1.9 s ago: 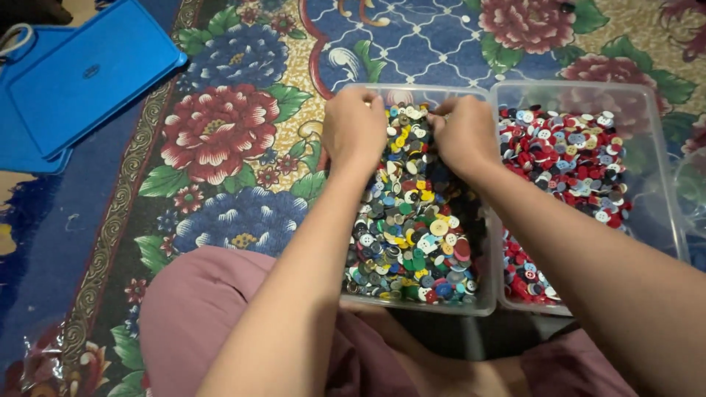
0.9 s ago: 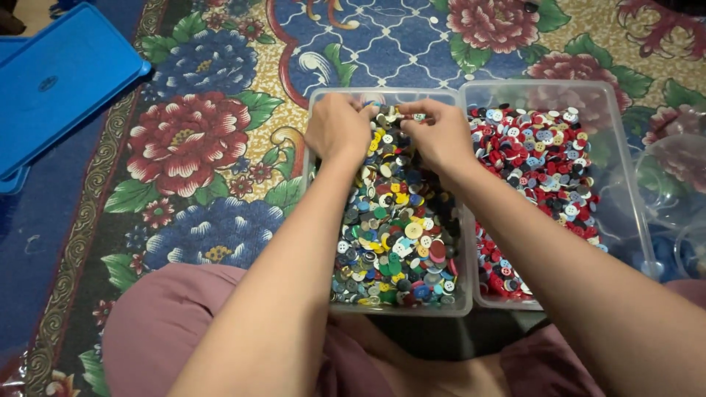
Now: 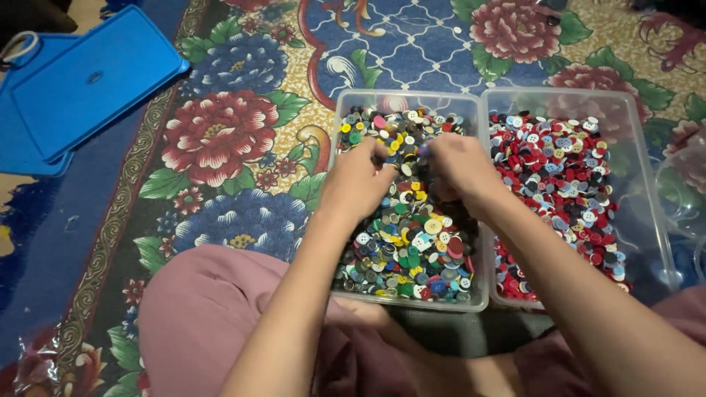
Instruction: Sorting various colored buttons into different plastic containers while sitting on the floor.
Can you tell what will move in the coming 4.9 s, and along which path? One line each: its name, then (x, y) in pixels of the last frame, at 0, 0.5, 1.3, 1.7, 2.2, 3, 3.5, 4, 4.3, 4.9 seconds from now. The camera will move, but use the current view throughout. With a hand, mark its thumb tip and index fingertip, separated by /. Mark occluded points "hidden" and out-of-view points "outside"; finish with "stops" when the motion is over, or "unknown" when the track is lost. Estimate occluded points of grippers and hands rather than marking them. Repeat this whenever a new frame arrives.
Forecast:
left hand: (390, 170)/(387, 161) (425, 182)/(418, 172) (353, 155)/(358, 155) (362, 158)/(368, 152) (380, 153)/(382, 158) (353, 161)/(360, 174) (345, 157)/(350, 165) (357, 188)/(359, 184) (357, 195)/(356, 194) (359, 196)/(355, 195)
right hand: (427, 144)/(426, 158) (452, 138)/(442, 142) (413, 157)/(403, 145) (405, 154)/(404, 155) (441, 137)/(440, 153) (411, 173)/(407, 164) (449, 132)/(441, 161) (419, 159)/(419, 176) (389, 201)/(376, 188) (424, 201)/(418, 189)

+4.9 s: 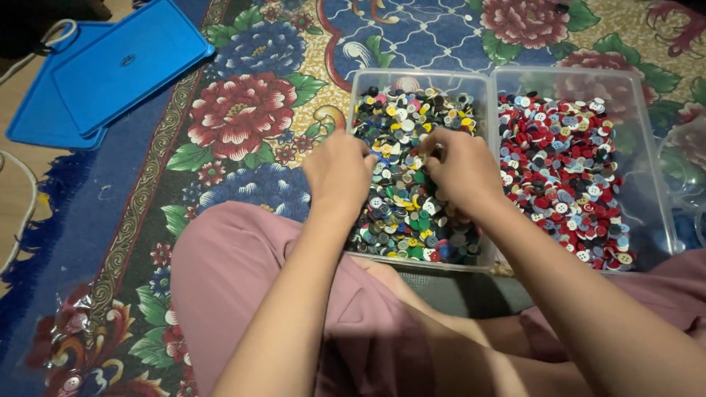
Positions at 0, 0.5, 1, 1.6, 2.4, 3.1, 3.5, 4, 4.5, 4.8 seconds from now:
bunch of blue buttons: hidden hidden hidden (480, 186) hidden hidden hidden hidden (493, 192) (483, 202)
left hand: (370, 159)/(366, 159) (372, 160)/(369, 167) (360, 163)/(354, 158) (341, 137)/(350, 153) (406, 183)/(398, 179) (372, 197)/(366, 192) (376, 206)/(364, 208) (395, 215)/(383, 221) (395, 217)/(391, 202) (375, 197)/(367, 205)
right hand: (430, 162)/(425, 152) (392, 152)/(388, 150) (389, 176)/(393, 166) (476, 145)/(476, 166) (434, 223)/(427, 216) (465, 181)/(479, 185) (460, 206)/(463, 207) (445, 255)/(440, 249) (496, 167)/(482, 176) (467, 179)/(466, 184)

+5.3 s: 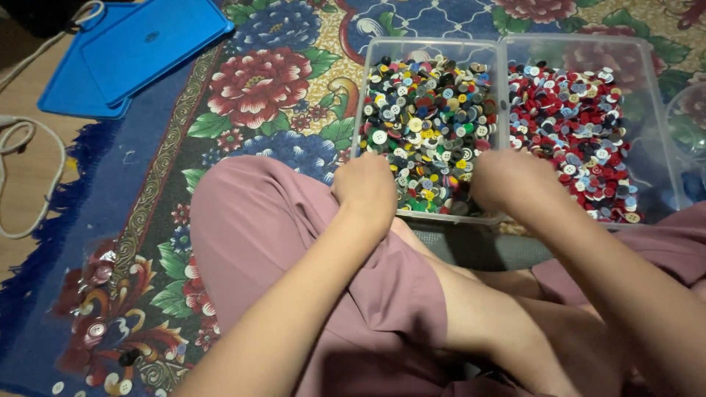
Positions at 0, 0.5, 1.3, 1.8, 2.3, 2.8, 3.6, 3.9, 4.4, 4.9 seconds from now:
bunch of blue buttons: hidden hidden (516, 152) (520, 149) (526, 146) (531, 142) (498, 146) (488, 147) (470, 178) (472, 177)
left hand: (374, 180)/(374, 184) (413, 179)/(417, 191) (386, 138)/(392, 141) (427, 155)/(429, 151) (446, 167)/(448, 159) (449, 145)/(443, 143) (415, 102)/(436, 104) (412, 93)/(437, 105) (455, 120)/(458, 102) (437, 130)/(442, 117)
right hand: (482, 193)/(491, 189) (444, 187)/(440, 189) (498, 97)/(482, 133) (468, 166)/(467, 161) (472, 158)/(468, 153) (536, 100)/(534, 129) (470, 133)/(486, 124) (482, 120)/(482, 127) (464, 138)/(453, 139) (499, 127)/(465, 151)

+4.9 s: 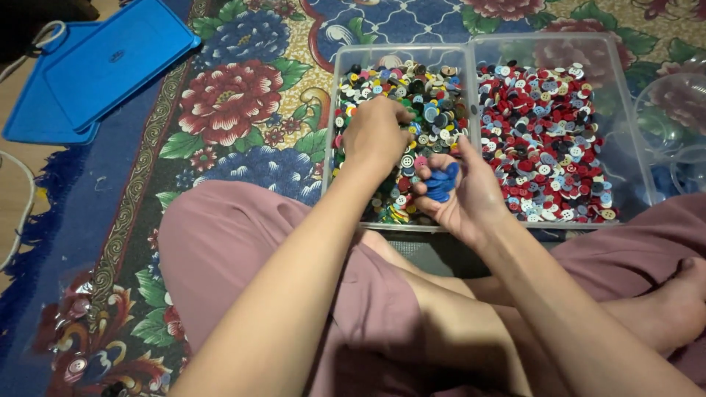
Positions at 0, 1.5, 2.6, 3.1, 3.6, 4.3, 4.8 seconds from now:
bunch of blue buttons: hidden hidden hidden (367, 161) (386, 161) (369, 153) (374, 158)
bunch of blue buttons: (441, 182) hidden hidden hidden (442, 168) (477, 151) (474, 147)
left hand: (405, 136)/(409, 123) (386, 124)/(385, 118) (385, 115)/(380, 132) (381, 120)/(377, 134) (388, 137)/(406, 119) (370, 133)/(387, 137) (373, 130)/(388, 143)
right hand: (464, 130)/(432, 157) (440, 112)/(444, 102) (459, 98)/(461, 104) (463, 106)/(460, 107) (425, 125)/(420, 128) (475, 106)/(475, 125) (464, 118)/(473, 129)

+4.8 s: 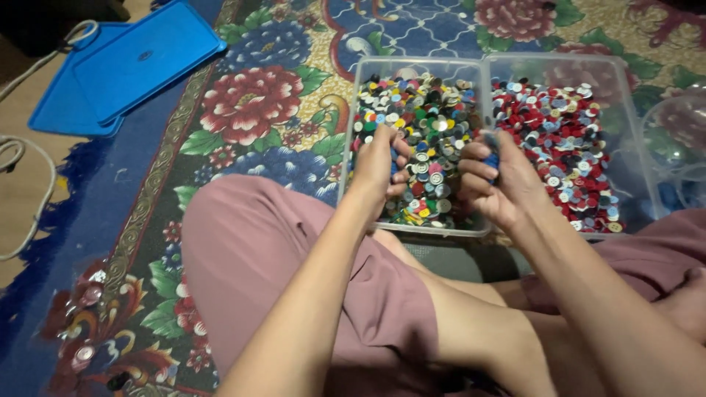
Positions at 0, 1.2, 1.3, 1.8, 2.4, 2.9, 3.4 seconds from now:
left hand: (395, 135)/(408, 149) outside outside (542, 120)/(563, 124) (382, 173)/(360, 170) (399, 169)/(375, 170) (379, 134)/(384, 131)
right hand: (483, 129)/(491, 140) outside outside outside (425, 190)/(455, 179) (415, 170)/(411, 184) (466, 110)/(443, 120)

